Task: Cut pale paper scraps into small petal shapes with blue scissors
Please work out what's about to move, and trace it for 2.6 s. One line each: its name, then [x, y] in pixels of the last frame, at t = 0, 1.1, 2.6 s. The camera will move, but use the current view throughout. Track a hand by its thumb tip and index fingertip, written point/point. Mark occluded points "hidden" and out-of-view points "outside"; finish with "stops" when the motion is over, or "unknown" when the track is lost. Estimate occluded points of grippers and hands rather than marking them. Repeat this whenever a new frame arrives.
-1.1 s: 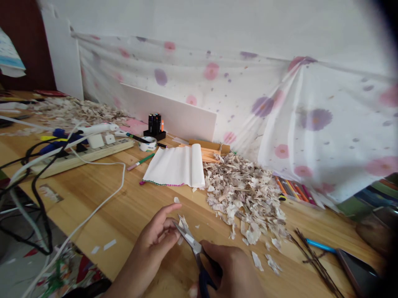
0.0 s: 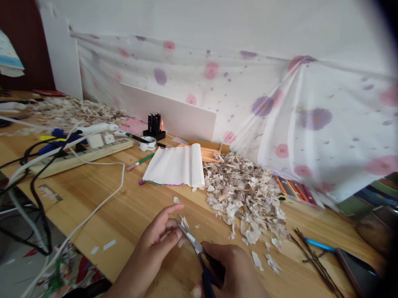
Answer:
blue-handled scissors: [200, 252] [199, 252] [223, 247]
small pale paper scrap: [181, 238] [180, 237] [203, 266]
left hand: [181, 222]/[182, 205] [180, 222]/[182, 206] [202, 272]/[202, 232]
right hand: [194, 293]/[202, 281] [193, 285]/[203, 282] [201, 259]/[212, 233]

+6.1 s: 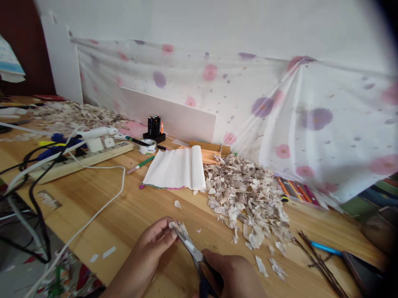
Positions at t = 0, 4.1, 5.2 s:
blue-handled scissors: [200, 259] [209, 247] [203, 254]
right hand: [201, 295]/[207, 285] [207, 276]/[208, 255] [201, 289]/[205, 279]

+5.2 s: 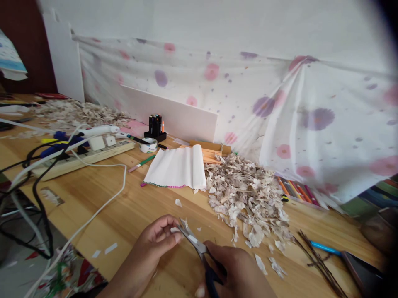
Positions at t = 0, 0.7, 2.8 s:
blue-handled scissors: [203, 252] [203, 250] [214, 242]
right hand: [202, 286]/[205, 276] [201, 285]/[205, 272] [208, 260]/[212, 264]

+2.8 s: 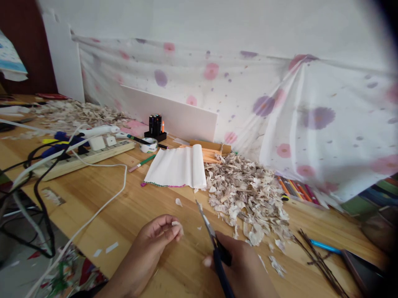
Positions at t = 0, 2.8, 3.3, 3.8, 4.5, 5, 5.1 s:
blue-handled scissors: [215, 241] hidden hidden [206, 266] [205, 265] [222, 244] [226, 243]
small pale paper scrap: [177, 225] [176, 219] [176, 217] [175, 218] [175, 218] [183, 222] [190, 233]
left hand: [180, 223]/[179, 225] [178, 219]/[177, 214] [178, 216]/[176, 210] [178, 217]/[176, 210] [178, 217]/[177, 210] [183, 221]/[179, 216] [191, 232]/[185, 221]

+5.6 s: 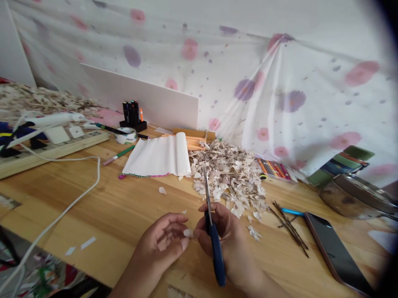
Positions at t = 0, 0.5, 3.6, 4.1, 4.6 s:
blue-handled scissors: [211, 226] [206, 227] hidden hidden [189, 227]
small pale paper scrap: [188, 233] [187, 239] [169, 210] stops
left hand: [188, 234]/[184, 219] [187, 231]/[185, 229] [174, 205]/[172, 209] stops

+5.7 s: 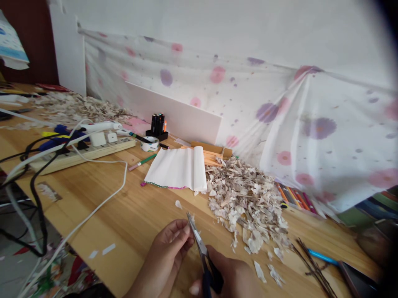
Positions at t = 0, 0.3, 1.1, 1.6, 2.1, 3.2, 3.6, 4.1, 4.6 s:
blue-handled scissors: [206, 251] [207, 250] [221, 235] [218, 231] [228, 233] stops
small pale paper scrap: [190, 228] [190, 227] [192, 227] [197, 237] [207, 256] [208, 261] [206, 257] [207, 267] [205, 255]
left hand: [194, 225]/[193, 230] [193, 226]/[191, 228] [195, 232]/[190, 228] [200, 237]/[195, 239] [209, 252]/[207, 260] [210, 257]/[208, 264] [209, 261]/[206, 258] [209, 268]/[209, 248] [203, 250]/[197, 233]

